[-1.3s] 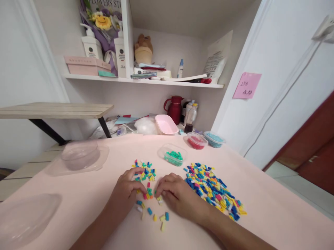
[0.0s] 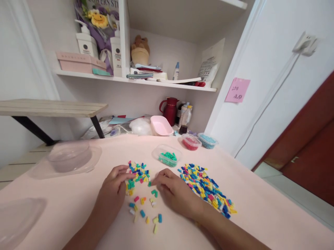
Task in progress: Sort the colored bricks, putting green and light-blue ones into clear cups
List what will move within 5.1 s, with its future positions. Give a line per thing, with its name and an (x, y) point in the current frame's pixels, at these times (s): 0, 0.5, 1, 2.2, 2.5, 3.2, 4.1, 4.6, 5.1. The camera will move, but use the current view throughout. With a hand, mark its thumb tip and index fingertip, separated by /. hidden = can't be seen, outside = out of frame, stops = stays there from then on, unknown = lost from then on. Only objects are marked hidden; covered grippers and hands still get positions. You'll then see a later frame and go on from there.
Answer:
small green brick: (153, 192) (153, 192) (153, 192) (153, 192) (153, 192) (158, 195) (181, 150) hidden hidden
left hand: (125, 181)/(135, 179) (120, 179)/(129, 177) (118, 179)/(126, 177) (113, 179)/(121, 176) (113, 179)/(121, 176) (114, 180)/(122, 177) (114, 180)/(122, 177) (111, 180)/(121, 178) (126, 185)/(137, 185)
right hand: (163, 187)/(151, 187) (162, 190)/(150, 188) (162, 188)/(152, 187) (185, 157)/(178, 146) (184, 157)/(176, 148) (163, 199)/(154, 197) (183, 155)/(180, 146) (172, 172)/(164, 172) (165, 195)/(156, 190)

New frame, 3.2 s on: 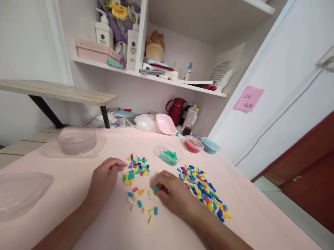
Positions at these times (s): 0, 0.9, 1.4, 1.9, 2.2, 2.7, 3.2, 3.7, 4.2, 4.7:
small green brick: (156, 189) (184, 150) hidden hidden hidden hidden hidden hidden hidden hidden
left hand: (116, 169)/(124, 167) (116, 168)/(124, 167) (114, 168)/(123, 168) (127, 175)/(137, 176) (127, 170)/(136, 168) (124, 177)/(135, 178) (129, 185)/(147, 177) (134, 188)/(138, 202) (123, 171)/(130, 176) (128, 175)/(137, 181)
right hand: (161, 193)/(152, 190) (185, 154)/(183, 146) (173, 170)/(165, 168) (162, 190)/(155, 184) (164, 189)/(157, 187) (166, 188)/(160, 190) (163, 188)/(152, 183) (164, 192)/(157, 189) (180, 153)/(177, 145) (157, 182)/(152, 178)

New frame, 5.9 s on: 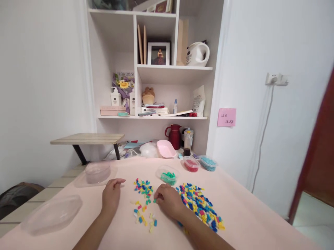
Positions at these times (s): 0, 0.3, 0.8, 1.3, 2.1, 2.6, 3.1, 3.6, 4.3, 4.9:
small green brick: (155, 201) (157, 197) (176, 165) hidden hidden hidden hidden hidden hidden hidden
small green brick: hidden hidden hidden hidden hidden hidden hidden hidden (154, 202) (172, 173)
left hand: (119, 184)/(124, 182) (123, 186)/(127, 181) (123, 192)/(129, 189) (124, 191)/(132, 190) (127, 191)/(134, 191) (126, 192)/(133, 191) stops
right hand: (160, 202)/(155, 202) (161, 194)/(158, 195) (177, 167)/(176, 166) (175, 172)/(169, 169) (158, 200)/(149, 198) (157, 204)/(151, 200) (154, 206)/(147, 204) (161, 199)/(154, 197) (159, 205)/(151, 201) (173, 174)/(169, 171)

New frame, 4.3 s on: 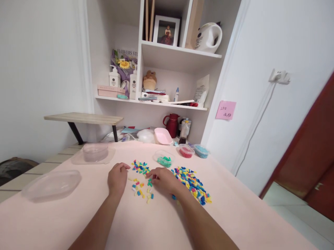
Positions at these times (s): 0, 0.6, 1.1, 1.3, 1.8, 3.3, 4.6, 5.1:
small green brick: (150, 180) (169, 156) (164, 173) (164, 173) (165, 174) (174, 159) hidden hidden
small green brick: (149, 184) (149, 184) (149, 184) (149, 184) (149, 184) (149, 184) (173, 148) hidden
right hand: (155, 182)/(147, 179) (169, 157)/(166, 155) (171, 155)/(166, 150) (167, 163)/(162, 161) (169, 175)/(164, 175) (176, 154)/(171, 151) (173, 152)/(171, 150) (161, 167)/(156, 166)

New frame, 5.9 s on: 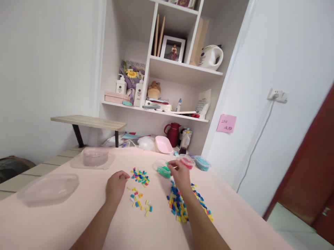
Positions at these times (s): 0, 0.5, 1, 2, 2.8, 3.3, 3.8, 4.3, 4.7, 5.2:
left hand: (123, 178)/(129, 178) (124, 178)/(130, 176) (131, 186)/(145, 183) (127, 175)/(136, 173) (131, 180)/(139, 182) (132, 181)/(141, 180) (133, 180)/(142, 181) (128, 174)/(135, 176) stops
right hand: (169, 166)/(166, 166) (168, 167)/(162, 164) (154, 185)/(147, 182) (152, 185)/(145, 176) (152, 185)/(145, 185) (157, 179)/(152, 174) (156, 182)/(151, 179) (157, 183)/(154, 181) (176, 162)/(173, 157) (161, 173)/(156, 170)

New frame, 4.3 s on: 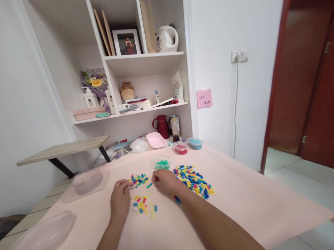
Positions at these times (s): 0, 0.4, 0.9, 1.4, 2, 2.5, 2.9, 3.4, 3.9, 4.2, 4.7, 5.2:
left hand: (125, 188)/(133, 186) (127, 189)/(132, 188) (125, 190)/(131, 188) (124, 191)/(131, 187) (125, 190)/(133, 185) (129, 193)/(137, 183) (128, 193)/(137, 183) (131, 192)/(141, 188) (131, 194)/(143, 186) (132, 196)/(145, 185) (132, 192)/(143, 185) (137, 193)/(148, 187)
right hand: (157, 183)/(153, 183) (168, 155)/(164, 152) (157, 173)/(151, 172) (152, 182)/(148, 182) (159, 166)/(152, 162) (153, 183)/(147, 183) (154, 188)/(144, 182) (150, 183)/(146, 184) (153, 183)/(148, 183) (157, 181)/(148, 178) (156, 180)/(149, 178) (159, 184)/(153, 185)

